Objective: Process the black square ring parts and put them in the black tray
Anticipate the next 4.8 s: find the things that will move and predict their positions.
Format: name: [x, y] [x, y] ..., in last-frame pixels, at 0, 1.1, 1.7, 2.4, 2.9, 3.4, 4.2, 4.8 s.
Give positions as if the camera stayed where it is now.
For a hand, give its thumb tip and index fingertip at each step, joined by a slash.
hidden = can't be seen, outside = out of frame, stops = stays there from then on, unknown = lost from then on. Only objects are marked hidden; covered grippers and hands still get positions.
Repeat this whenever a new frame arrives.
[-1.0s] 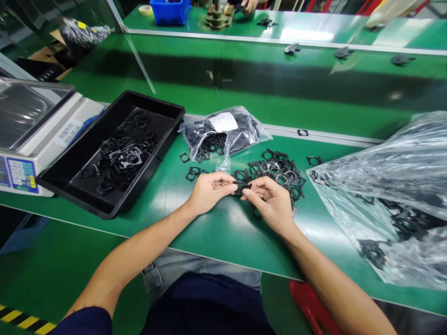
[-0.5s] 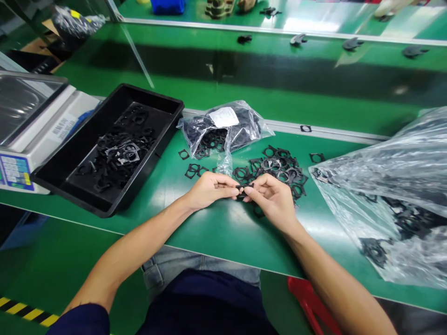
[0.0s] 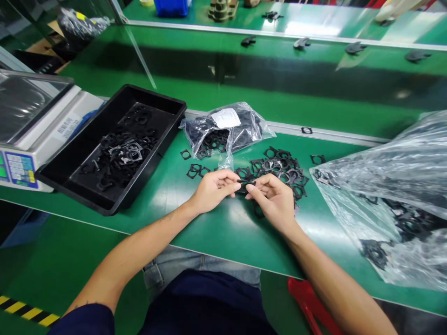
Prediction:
right hand: [245, 185]/[253, 187] [242, 189]/[240, 190] [244, 186]/[244, 190] [245, 189]/[242, 195] stops

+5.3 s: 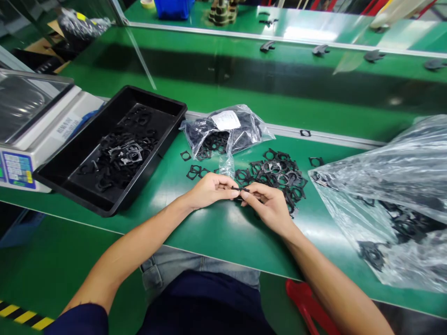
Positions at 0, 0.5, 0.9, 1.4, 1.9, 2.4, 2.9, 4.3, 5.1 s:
black square ring part: [240, 192] [241, 191] [243, 192] [244, 187] [242, 188] [243, 188] [242, 188] [242, 186] [238, 181]
left hand: [242, 196]/[238, 193] [243, 194]/[239, 190] [244, 194]/[241, 188] [244, 186]/[238, 181] [244, 188]/[239, 184] [244, 187]/[239, 184] [244, 188]/[239, 184] [242, 185]/[238, 182] [237, 176]/[233, 179]
right hand: [240, 192]/[242, 199] [239, 191]/[242, 198] [244, 190]/[246, 194] [245, 187]/[244, 187] [244, 190]/[245, 188] [244, 188]/[246, 185] [244, 189]/[244, 186] [244, 189]/[247, 187] [243, 196]/[242, 192]

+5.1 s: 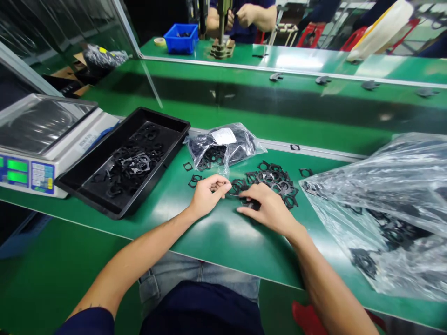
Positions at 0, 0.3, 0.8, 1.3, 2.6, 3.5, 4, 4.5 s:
black square ring part: [233, 188] [224, 180] [107, 169] hidden hidden hidden hidden hidden
black square ring part: hidden hidden hidden [253, 189] [236, 186] [236, 192] stops
left hand: [232, 183]/[229, 187] [222, 175]/[218, 178] [116, 164]/[114, 159] [204, 196]/[203, 197] [229, 182]/[230, 181] [233, 188]/[231, 188] stops
right hand: [238, 202]/[238, 199] [242, 198]/[238, 198] [249, 187]/[244, 189] [251, 181]/[252, 183] [242, 188]/[240, 182] [237, 196]/[235, 186] [236, 199]/[234, 188] [238, 195]/[239, 190]

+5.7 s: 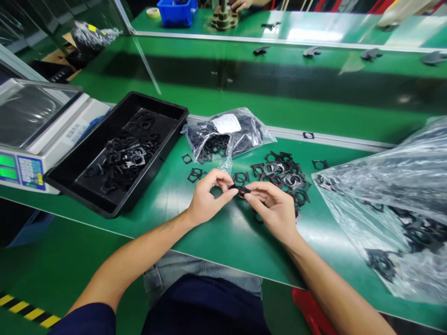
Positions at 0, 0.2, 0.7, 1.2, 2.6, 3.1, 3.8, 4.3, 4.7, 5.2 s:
left hand: [238, 188]/[233, 184] [237, 188]/[234, 188] [236, 187]/[235, 185] [233, 186]/[239, 186] [242, 193]/[234, 193] [241, 193]/[233, 194] [240, 190]/[236, 191] stops
right hand: [243, 193]/[244, 187] [243, 194]/[244, 187] [242, 195]/[243, 188] [247, 191]/[251, 190] [245, 194]/[247, 195] stops

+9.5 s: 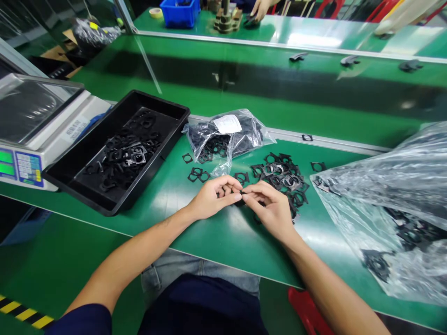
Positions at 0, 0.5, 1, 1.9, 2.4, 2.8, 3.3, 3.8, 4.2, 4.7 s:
left hand: [243, 196]/[239, 189] [243, 191]/[233, 189] [242, 192]/[235, 184] [241, 192]/[235, 190] [242, 193]/[236, 193] [242, 190]/[234, 190] [239, 185]/[236, 191] [240, 187]/[235, 191] [240, 189]/[234, 194] [241, 191]/[234, 195]

